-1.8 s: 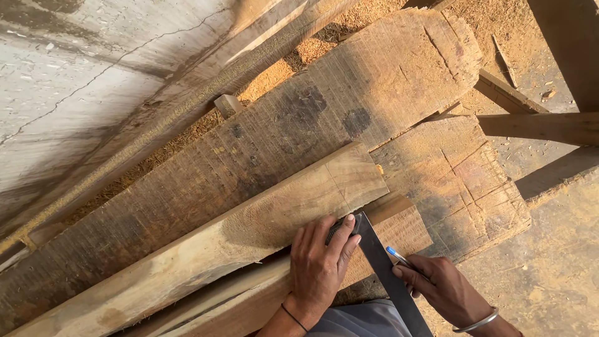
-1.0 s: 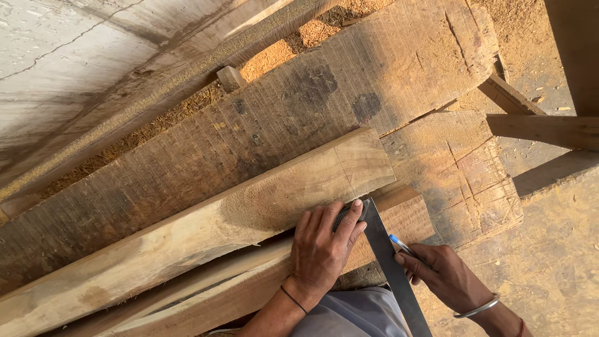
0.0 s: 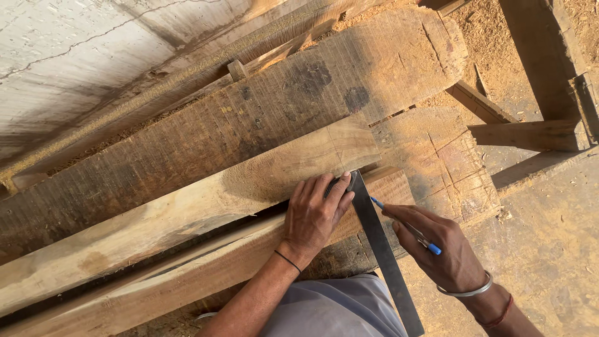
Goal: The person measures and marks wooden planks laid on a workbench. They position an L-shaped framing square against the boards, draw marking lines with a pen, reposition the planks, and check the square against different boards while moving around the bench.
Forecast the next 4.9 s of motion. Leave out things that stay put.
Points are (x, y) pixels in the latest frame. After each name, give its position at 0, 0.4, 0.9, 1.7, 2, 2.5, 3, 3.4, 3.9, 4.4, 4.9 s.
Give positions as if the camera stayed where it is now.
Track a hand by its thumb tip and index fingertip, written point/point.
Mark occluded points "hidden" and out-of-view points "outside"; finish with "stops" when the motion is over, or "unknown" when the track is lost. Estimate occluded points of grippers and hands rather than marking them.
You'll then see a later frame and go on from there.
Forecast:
black L-shaped try square: (385, 253) (386, 254) (386, 251) (372, 244) (266, 271) outside outside outside outside outside outside
blue ballpoint pen: (407, 227) (401, 208) (405, 195) (399, 243) (292, 256) outside outside outside outside outside outside
left hand: (352, 196)/(346, 174) (352, 194)/(347, 172) (352, 191)/(348, 169) (329, 190)/(327, 164) (194, 234)/(171, 216) outside outside outside outside outside outside
right hand: (396, 227)/(387, 208) (391, 212)/(382, 194) (394, 200)/(388, 182) (383, 235)/(380, 229) (276, 270)/(273, 258) outside outside outside outside outside outside

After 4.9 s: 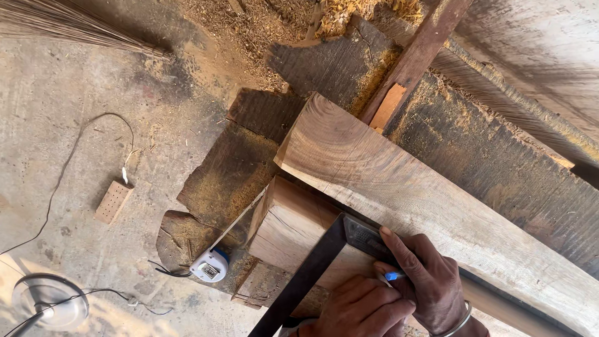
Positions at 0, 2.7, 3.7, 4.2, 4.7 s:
black L-shaped try square: (301, 282) hidden (290, 268) (286, 264) (290, 257)
blue ballpoint pen: (389, 277) hidden (303, 280) (285, 297) (292, 265)
left hand: (405, 312)/(407, 304) (213, 153)/(226, 125) (306, 285)/(319, 279) (289, 298)/(301, 297) (295, 269)/(308, 266)
right hand: (377, 268)/(383, 229) (355, 154)/(357, 106) (381, 231)/(389, 194) (383, 226)/(390, 190) (384, 223)/(391, 185)

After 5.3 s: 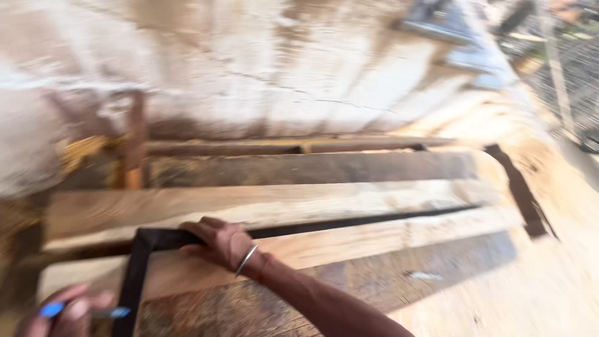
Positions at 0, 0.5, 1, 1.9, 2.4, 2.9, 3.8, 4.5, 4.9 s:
black L-shaped try square: (131, 290) (339, 239) (497, 243) (515, 285) (520, 296) (526, 312) (501, 266) (515, 270) (517, 257)
blue ballpoint pen: (84, 311) (253, 221) (316, 243) (321, 300) (304, 263) (491, 261) (453, 233) (464, 235) (520, 239)
reddish wooden plank with a rough, dark-stained side: (314, 248) (314, 248) (343, 241) (365, 297) (376, 257) (392, 264) stops
left hand: (88, 277)/(88, 264) (276, 224)/(265, 211) (343, 271)/(332, 221) (344, 326)/(335, 281) (326, 269)/(319, 246) (513, 273)/(499, 268) (462, 235)/(459, 244) (476, 239)/(473, 229) (489, 241)/(483, 229)
right hand: (188, 248)/(187, 225) (407, 224)/(392, 226) (482, 222)/(487, 208) (464, 290)/(450, 257) (468, 263)/(470, 240) (497, 288)/(496, 286) (494, 273)/(497, 257) (490, 245)/(483, 241) (541, 236)/(532, 236)

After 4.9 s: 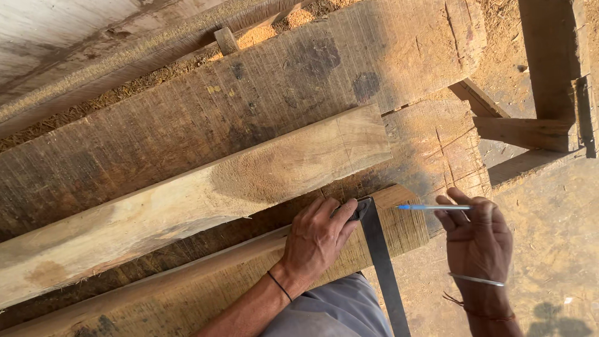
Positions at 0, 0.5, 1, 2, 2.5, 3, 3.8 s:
black L-shaped try square: (384, 267) (390, 270) (391, 269) (393, 272) (393, 269) (396, 267) (394, 257)
blue ballpoint pen: (435, 207) (439, 245) (440, 235) (424, 259) (431, 247) (436, 282) (428, 244)
left hand: (353, 225)/(352, 200) (354, 228)/(358, 197) (354, 228)/(356, 197) (355, 224)/(358, 194) (355, 219)/(360, 189) (358, 211)/(359, 183) (356, 199)/(356, 173)
right hand: (482, 205)/(465, 201) (447, 209)/(428, 202) (486, 208)/(431, 215) (413, 250)/(405, 231) (417, 245)/(409, 229) (425, 274)/(418, 263) (413, 241)/(406, 228)

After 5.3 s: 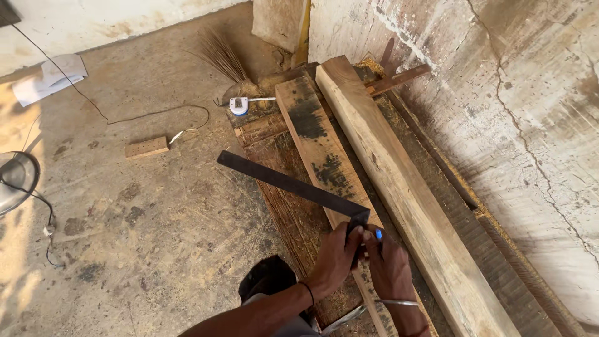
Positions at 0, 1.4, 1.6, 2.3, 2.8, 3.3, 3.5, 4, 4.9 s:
black L-shaped try square: (295, 186) (308, 131) (307, 128) (308, 132) (308, 129) (317, 131) (280, 133) (291, 135) (287, 129)
blue ballpoint pen: (379, 241) (324, 150) (323, 147) (326, 150) (324, 148) (324, 149) (326, 145) (313, 86) (302, 91)
left hand: (361, 230)/(360, 242) (305, 140)/(311, 123) (302, 135)/(309, 117) (303, 138)/(309, 123) (304, 135)/(310, 119) (315, 137)/(320, 124) (324, 142)/(329, 137) (301, 78)/(305, 79) (296, 94)/(302, 92)
right hand: (366, 235)/(365, 235) (328, 154)/(335, 132) (323, 147)/(333, 130) (324, 148)/(335, 135) (324, 148)/(335, 131) (324, 150)/(335, 130) (327, 154)/(336, 129) (327, 146)/(338, 129) (327, 137)/(338, 123)

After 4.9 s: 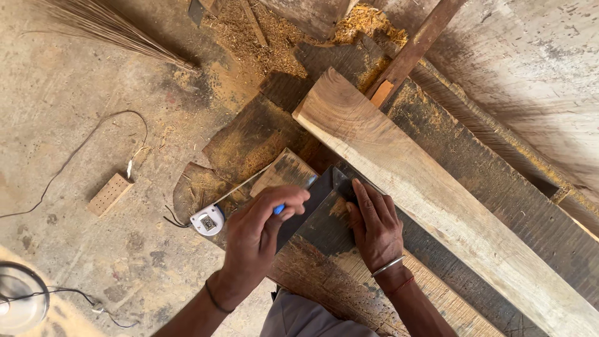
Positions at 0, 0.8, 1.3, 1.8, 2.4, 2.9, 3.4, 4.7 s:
black L-shaped try square: (290, 225) (282, 230) (304, 231) (279, 226) (296, 224) (286, 239) (283, 238) (397, 323)
blue ballpoint pen: (293, 197) (252, 234) (255, 295) (239, 230) (285, 199) (300, 205) (297, 193) (434, 315)
left hand: (286, 208)/(296, 202) (249, 235)/(253, 223) (246, 304)/(254, 283) (242, 233)/(245, 224) (292, 205)/(295, 193) (294, 215)/(306, 207) (296, 203)/(305, 194) (428, 335)/(436, 315)
right hand: (349, 204)/(356, 179) (358, 204)/(368, 180) (385, 213)/(393, 190) (353, 193)/(359, 168) (359, 200)/(365, 175) (358, 201)/(364, 176) (356, 200)/(363, 175) outside

